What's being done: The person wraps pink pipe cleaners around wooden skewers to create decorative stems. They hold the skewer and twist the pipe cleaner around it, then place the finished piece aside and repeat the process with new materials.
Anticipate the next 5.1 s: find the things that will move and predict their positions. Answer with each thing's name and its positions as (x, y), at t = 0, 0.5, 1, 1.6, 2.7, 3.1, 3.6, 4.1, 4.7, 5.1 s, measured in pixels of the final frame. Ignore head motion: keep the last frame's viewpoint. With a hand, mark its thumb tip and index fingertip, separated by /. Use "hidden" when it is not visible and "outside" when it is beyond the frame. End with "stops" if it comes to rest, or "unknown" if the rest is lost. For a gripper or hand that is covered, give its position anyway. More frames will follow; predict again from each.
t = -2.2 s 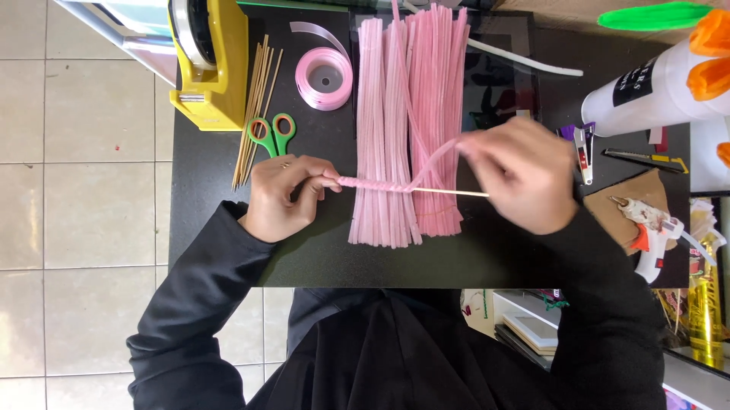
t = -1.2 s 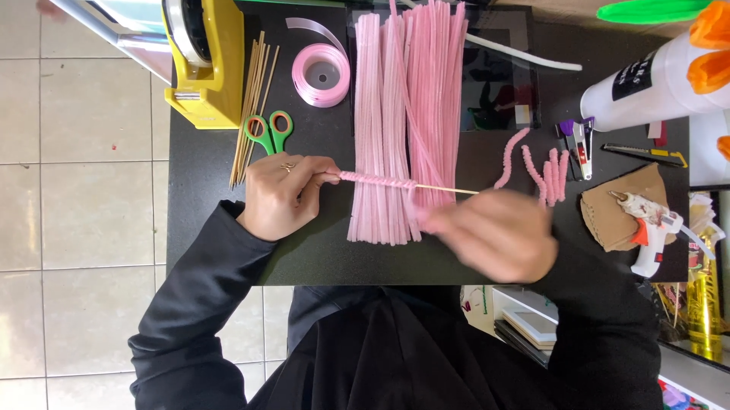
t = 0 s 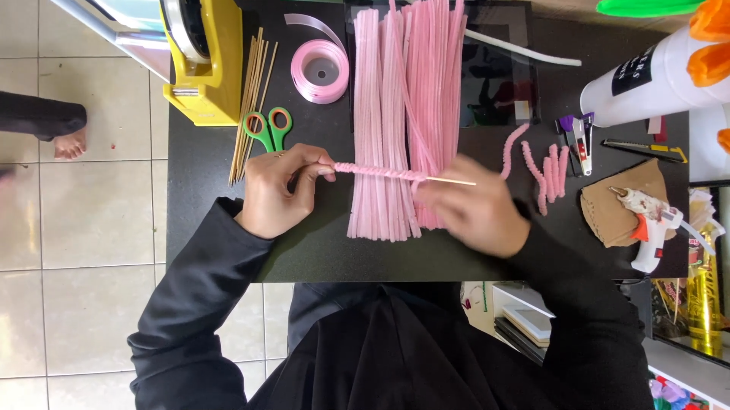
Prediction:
wooden skewer: (382, 172) (393, 192) (397, 176) (398, 188) (394, 184) (391, 185) (396, 187) (400, 203) (388, 228) (387, 226)
pink pipe cleaner: (386, 173) (406, 194) (392, 176) (393, 188) (390, 184) (387, 185) (391, 187) (391, 204) (387, 228) (387, 226)
left hand: (331, 160)/(334, 168) (343, 173)/(345, 180) (338, 171)/(344, 179) (345, 179)/(351, 186) (352, 179)/(355, 182) (351, 179)/(355, 182) (356, 184)/(361, 185) (355, 204)/(368, 209) (372, 238)/(376, 238) (377, 237)/(380, 232)
right hand: (432, 189)/(418, 198) (457, 172)/(453, 174) (433, 193)/(445, 160) (429, 188)/(431, 186) (419, 189)/(422, 183) (412, 193)/(413, 189) (418, 192)/(418, 187) (421, 203)/(420, 199) (401, 229)/(396, 225) (403, 227)/(401, 224)

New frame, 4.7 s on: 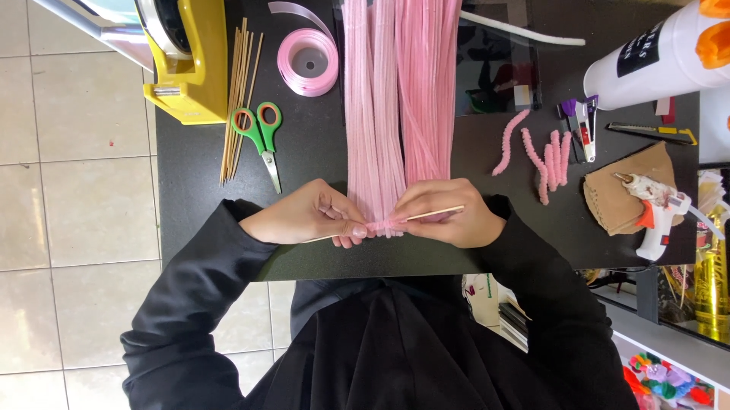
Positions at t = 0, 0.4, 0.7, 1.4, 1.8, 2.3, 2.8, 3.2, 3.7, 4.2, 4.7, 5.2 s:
wooden skewer: (382, 225) (381, 224) (379, 198) (357, 188) (352, 184) (351, 201) (348, 201) (342, 196) (351, 213) (344, 200) (343, 202) (331, 193)
pink pipe cleaner: (381, 225) (381, 224) (381, 198) (372, 185) (369, 180) (372, 201) (366, 201) (362, 194) (373, 213) (369, 205) (365, 204) (356, 194)
left hand: (366, 236)/(371, 235) (371, 235)/(375, 230) (367, 201)/(366, 203) (368, 194)/(374, 185) (364, 187)/(372, 172) (368, 203)/(375, 197) (361, 202)/(371, 199) (357, 195)/(366, 189) (367, 214)/(375, 215) (355, 197)/(367, 204) (351, 197)/(360, 206) (347, 187)/(358, 194)
right hand: (396, 227)/(390, 223) (398, 224)/(396, 221) (399, 200)/(396, 197) (395, 199)/(389, 191) (395, 197)/(385, 193) (381, 205)/(378, 198) (379, 206)/(374, 201) (381, 217)/(374, 206) (393, 190)/(390, 190) (398, 225)/(385, 228) (379, 224)/(377, 220) (392, 214)/(393, 214)

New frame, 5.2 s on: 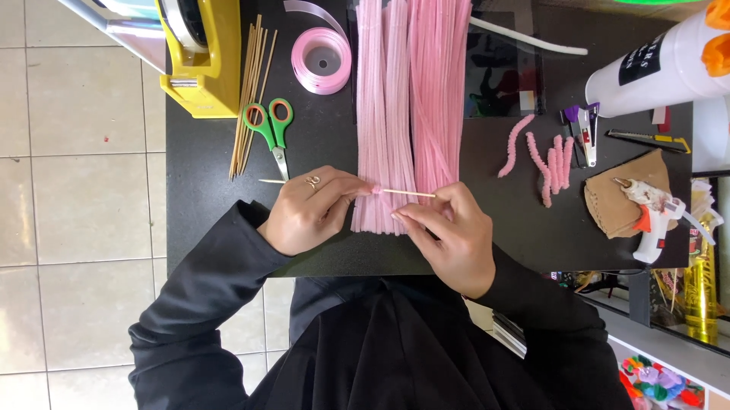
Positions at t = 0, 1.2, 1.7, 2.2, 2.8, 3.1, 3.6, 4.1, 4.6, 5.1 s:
right hand: (404, 211)/(405, 211) (389, 186)/(382, 181) (412, 208)/(382, 201) (391, 204)/(391, 209) (393, 185)/(384, 187) (393, 210)/(384, 205) (391, 206)/(388, 204) (407, 188)/(407, 197) (402, 199)/(392, 195) (390, 186)/(378, 189)

